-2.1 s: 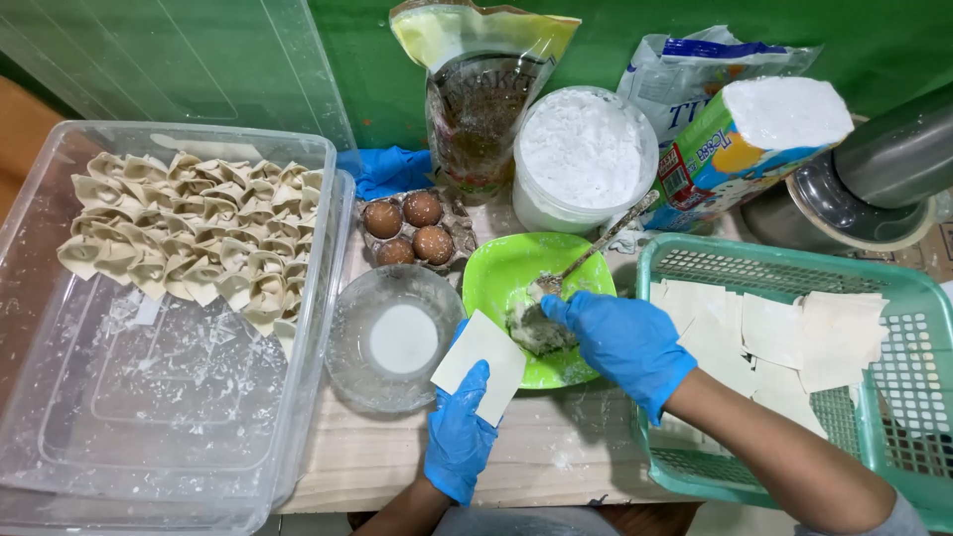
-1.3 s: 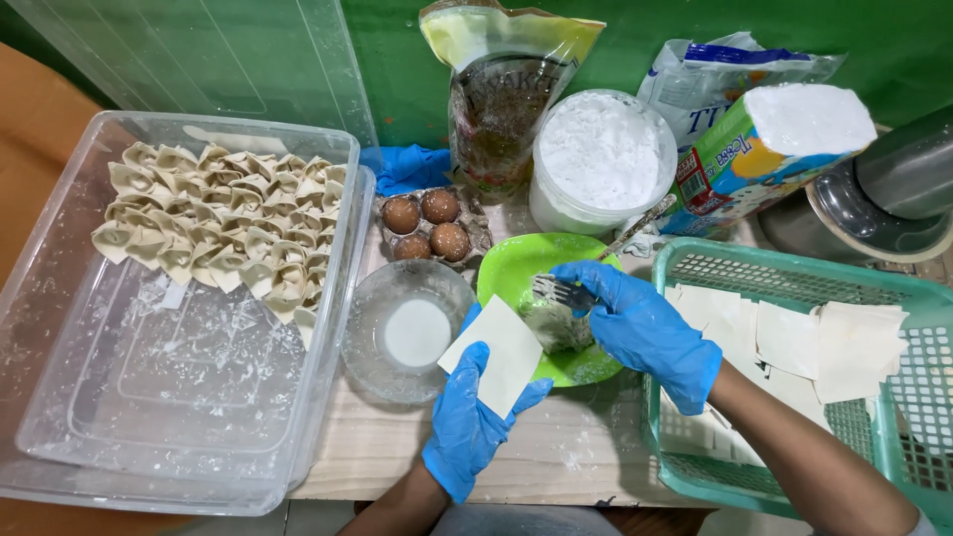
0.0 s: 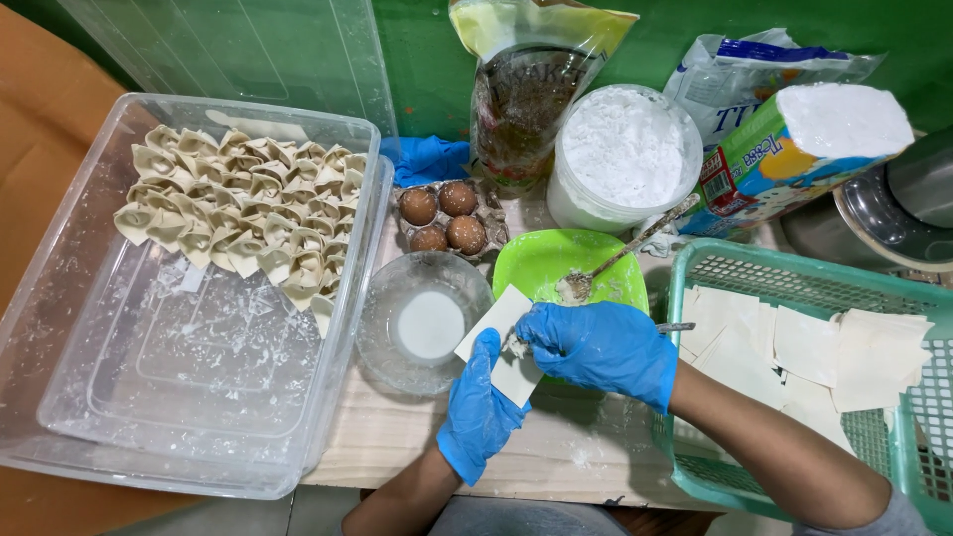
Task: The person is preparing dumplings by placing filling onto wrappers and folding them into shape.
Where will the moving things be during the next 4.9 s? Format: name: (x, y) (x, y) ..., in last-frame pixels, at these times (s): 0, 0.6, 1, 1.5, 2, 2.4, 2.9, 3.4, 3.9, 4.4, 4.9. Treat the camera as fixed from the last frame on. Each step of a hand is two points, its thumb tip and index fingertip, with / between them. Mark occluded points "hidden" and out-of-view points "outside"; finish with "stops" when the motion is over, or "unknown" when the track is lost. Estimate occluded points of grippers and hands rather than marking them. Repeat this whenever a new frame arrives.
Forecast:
metal fork: (664, 328) (674, 340) (680, 337) (681, 328) (657, 321) (651, 327) (663, 337) (649, 353) (668, 387) (710, 381) (641, 360)
left hand: (486, 336)/(512, 313) (481, 334)/(510, 312) (481, 334)/(517, 319) (486, 339)/(513, 319) (499, 344)/(517, 320) (500, 346)/(514, 321) (523, 358)/(517, 328) (521, 355)/(518, 326) (514, 358)/(509, 328) (519, 360)/(510, 331) (519, 371)/(523, 361)
right hand: (541, 349)/(536, 351) (531, 364)/(508, 339) (534, 360)/(523, 343) (521, 352)/(542, 331) (551, 341)/(524, 323) (554, 365)/(513, 332) (548, 357)/(546, 328) (555, 366)/(518, 343) (567, 376)/(525, 345) (590, 377)/(539, 344) (577, 364)/(530, 327)

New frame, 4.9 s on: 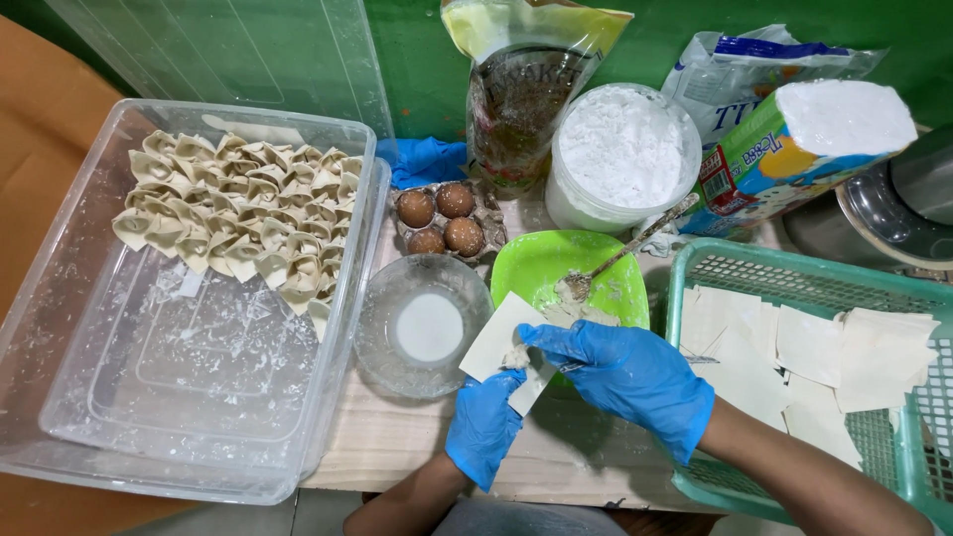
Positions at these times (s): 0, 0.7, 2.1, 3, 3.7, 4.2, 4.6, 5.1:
square dumpling wrapper: (509, 351) (502, 342) (510, 329) (506, 329) (509, 328) (514, 334) (521, 328) (521, 318)
metal fork: (640, 362) (669, 320) (655, 315) stops
left hand: (519, 373)/(523, 362) (475, 326)/(510, 310) (521, 343)/(513, 299) (521, 341)/(513, 307) (510, 338)/(502, 305) (512, 334)/(517, 318) (506, 368)/(517, 317) (501, 353)/(500, 328)
right hand: (577, 365)/(529, 329) (572, 314)/(552, 284) (533, 327)/(527, 283) (530, 316)/(530, 301) (561, 299)/(537, 267) (516, 314)/(530, 317) (527, 303)/(519, 309) (534, 304)/(519, 298)

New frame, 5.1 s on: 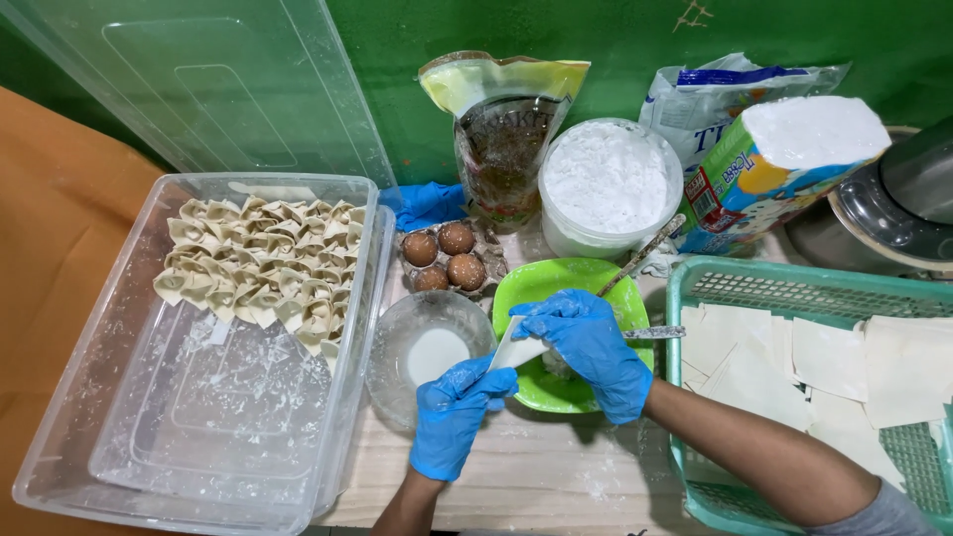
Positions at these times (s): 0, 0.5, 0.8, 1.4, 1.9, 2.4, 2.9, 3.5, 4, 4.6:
square dumpling wrapper: (517, 347) (506, 354) (507, 354) (498, 364) (490, 359) (492, 367) (485, 370) (490, 371) (483, 370) (487, 364)
left hand: (499, 382)/(498, 358) (489, 360)/(486, 351) (504, 360)/(501, 342) (487, 362)/(479, 368) (503, 368)/(480, 330) (507, 376)/(495, 347) (504, 372)/(491, 349) (479, 363)/(473, 344) (491, 374)/(480, 347) (463, 362)/(463, 344)
right hand: (529, 333)/(513, 328) (556, 323)/(505, 294) (505, 348)/(499, 341) (555, 315)/(508, 319) (507, 365)/(496, 332) (511, 370)/(502, 351) (516, 380)/(502, 348) (510, 377)/(494, 342) (518, 375)/(497, 356) (506, 368)/(506, 335)

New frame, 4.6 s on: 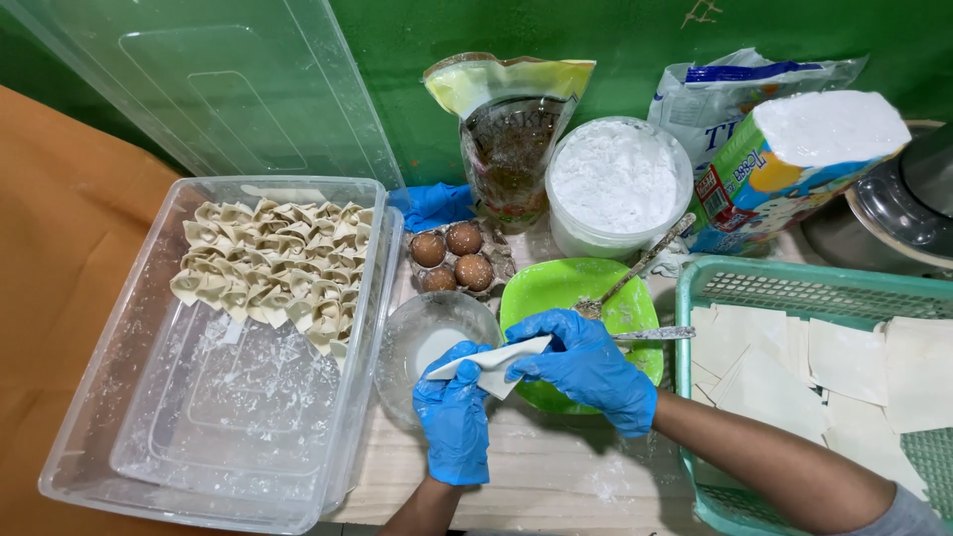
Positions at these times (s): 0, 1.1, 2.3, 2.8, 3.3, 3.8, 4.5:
square dumpling wrapper: (493, 363) (513, 373) (453, 366) (467, 382) (466, 376) (464, 373) (473, 380)
left hand: (469, 361)/(470, 343) (510, 368)/(504, 351) (432, 346)/(430, 328) (453, 354)/(457, 335) (444, 360)/(443, 337) (441, 353)/(439, 328) (451, 359)/(450, 337)
right hand: (512, 367)/(512, 334) (519, 373)/(516, 348) (472, 331)/(483, 339) (468, 332)/(441, 332) (466, 350)/(497, 348) (487, 312)/(492, 328) (473, 318)/(468, 328)

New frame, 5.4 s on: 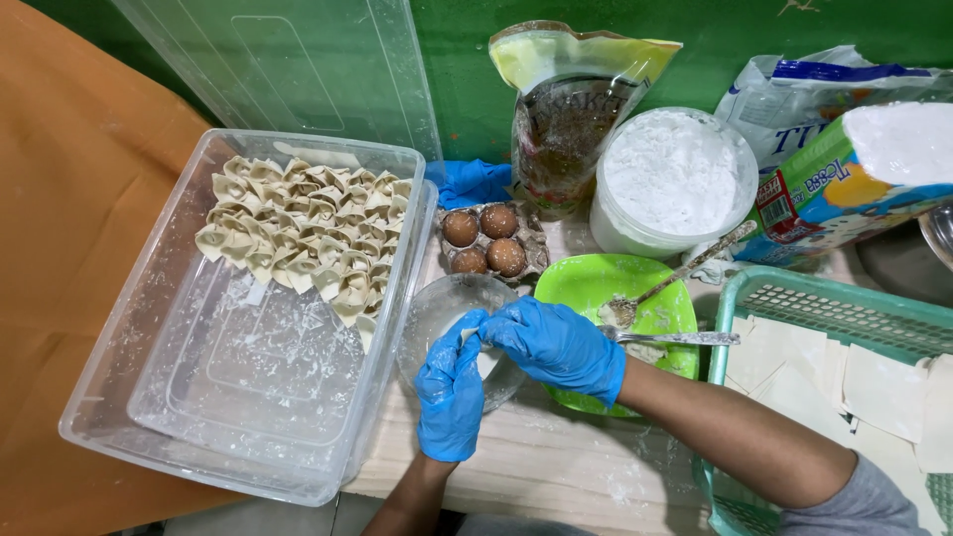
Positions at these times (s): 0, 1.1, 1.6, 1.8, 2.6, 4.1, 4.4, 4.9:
left hand: (455, 355)/(467, 321) (488, 359)/(478, 331) (487, 359)/(484, 334) (489, 361)/(488, 334) (494, 339)/(506, 324) (472, 349)/(483, 324) (479, 363)/(485, 328) (480, 363)/(487, 334)
right hand: (497, 340)/(480, 335) (493, 341)/(484, 312) (491, 345)/(483, 300) (491, 344)/(483, 308) (484, 343)/(497, 328) (485, 323)/(492, 327) (486, 329)/(485, 329) (484, 328)/(475, 320)

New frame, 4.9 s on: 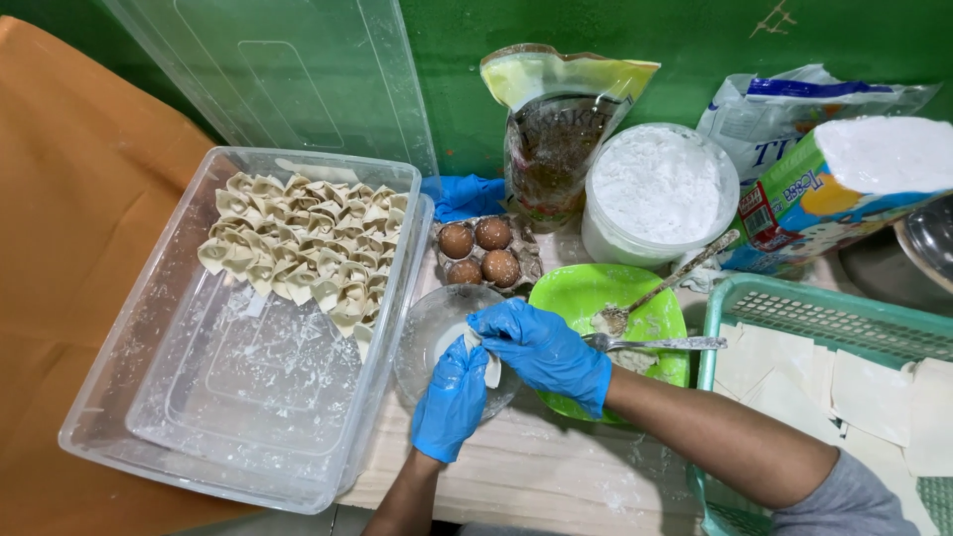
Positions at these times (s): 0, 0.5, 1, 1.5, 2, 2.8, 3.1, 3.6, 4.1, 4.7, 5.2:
square dumpling wrapper: (484, 356) (487, 360) (489, 365) (482, 367) (415, 301) (305, 312) (305, 311) (313, 307) stops
left hand: (477, 377)/(484, 348) (482, 351)/(495, 347) (486, 349)/(498, 333) (482, 343)/(483, 317) (363, 503)/(367, 418) (320, 367)/(324, 339) (323, 365)/(324, 345) (312, 352)/(317, 319) (320, 357)/(313, 320) (586, 437)/(588, 379) (581, 400)/(576, 363)
right hand: (481, 341)/(471, 333) (485, 342)/(478, 326) (484, 342)/(479, 331) (479, 345)/(480, 336) (427, 280)/(425, 262) (297, 300)/(307, 302) (293, 301)/(315, 301) (353, 267)/(323, 256) (564, 300)/(533, 283) (736, 359)/(718, 331) (781, 410)/(779, 367)

